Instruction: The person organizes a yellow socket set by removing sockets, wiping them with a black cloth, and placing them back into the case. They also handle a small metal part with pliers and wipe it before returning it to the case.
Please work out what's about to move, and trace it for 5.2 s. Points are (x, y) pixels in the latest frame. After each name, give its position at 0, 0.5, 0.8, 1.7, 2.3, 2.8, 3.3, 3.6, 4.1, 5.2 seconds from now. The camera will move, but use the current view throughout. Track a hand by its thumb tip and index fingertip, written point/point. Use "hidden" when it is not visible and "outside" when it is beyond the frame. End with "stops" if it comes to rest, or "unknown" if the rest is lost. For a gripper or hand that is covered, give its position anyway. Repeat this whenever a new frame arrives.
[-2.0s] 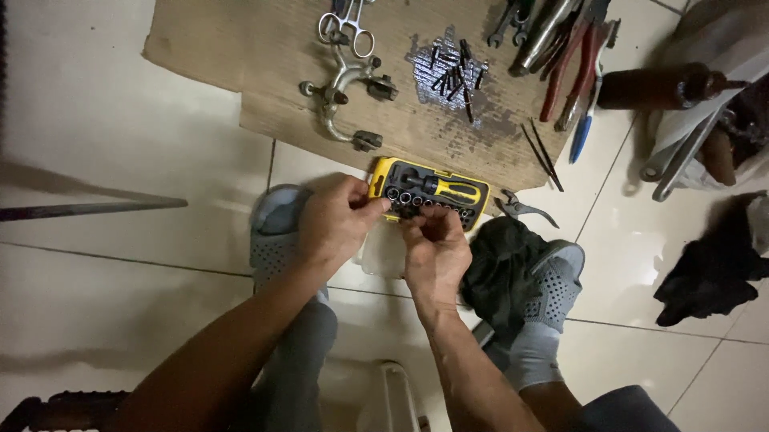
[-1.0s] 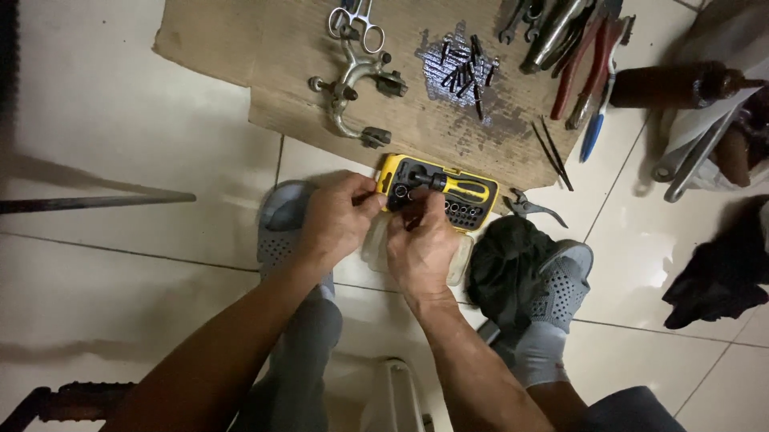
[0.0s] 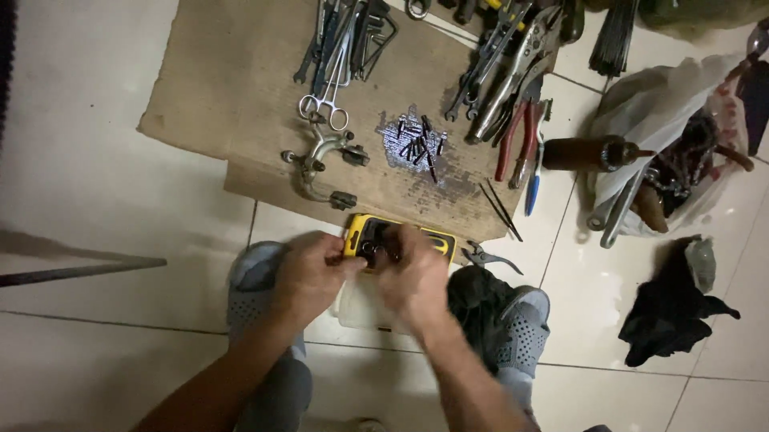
small black screwdriver bit: hidden hidden (421, 117) (420, 203) (374, 265) (368, 269) (366, 260) hidden hidden hidden
right hand: (379, 254)/(387, 245) (425, 119)/(433, 113) (421, 117)/(425, 110) (426, 204)/(436, 193) (379, 267)/(382, 263) (372, 268)/(373, 265) (370, 261)/(370, 261) (372, 266)/(370, 264) (427, 188)/(428, 189) (412, 257)/(417, 252)

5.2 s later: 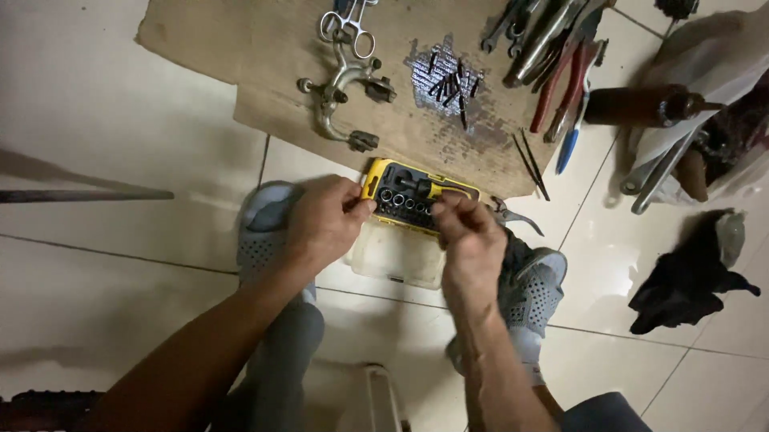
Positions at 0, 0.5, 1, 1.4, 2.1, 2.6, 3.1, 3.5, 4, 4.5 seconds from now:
small black screwdriver bit: (430, 202) (390, 215) (396, 214) hidden hidden hidden hidden hidden hidden hidden
small black screwdriver bit: hidden hidden hidden hidden hidden hidden hidden (442, 92) (422, 210) (388, 219)
right hand: (435, 207)/(441, 202) (393, 218)/(397, 212) (396, 219)/(399, 217) (395, 211)/(397, 218) (462, 96)/(469, 86) (449, 104)/(458, 95) (447, 107)/(451, 79) (444, 105)/(450, 90) (426, 211)/(429, 207) (393, 223)/(396, 220)

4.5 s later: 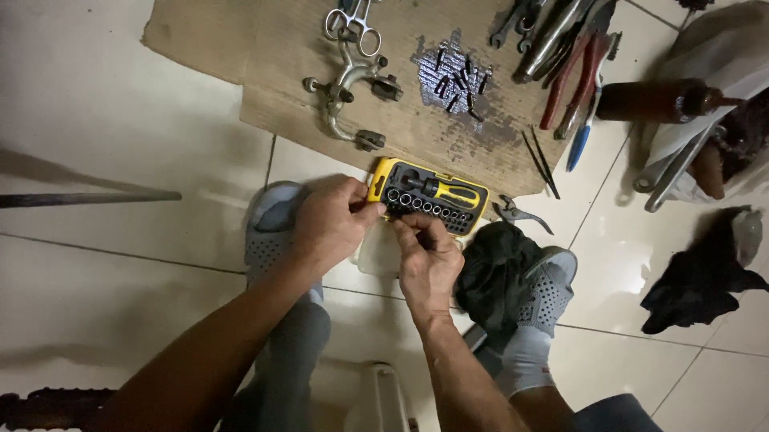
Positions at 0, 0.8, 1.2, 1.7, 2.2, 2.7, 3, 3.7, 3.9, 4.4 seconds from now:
small black screwdriver bit: hidden hidden hidden hidden hidden hidden hidden (450, 92) (458, 113) (423, 224)
left hand: (381, 206)/(368, 197) (380, 203)/(365, 193) (379, 204)/(366, 198) (392, 210)/(366, 195) (399, 212)/(371, 199) (392, 213)/(369, 199) (392, 211)/(370, 196) (390, 212)/(370, 198) stops
right hand: (400, 222)/(404, 219) (398, 222)/(399, 220) (393, 220)/(393, 221) (444, 175)/(452, 175) (469, 93)/(474, 88) (463, 63)/(472, 56) (444, 95)/(459, 75) (451, 100)/(453, 92) (456, 127)/(455, 124) (427, 228)/(428, 227)

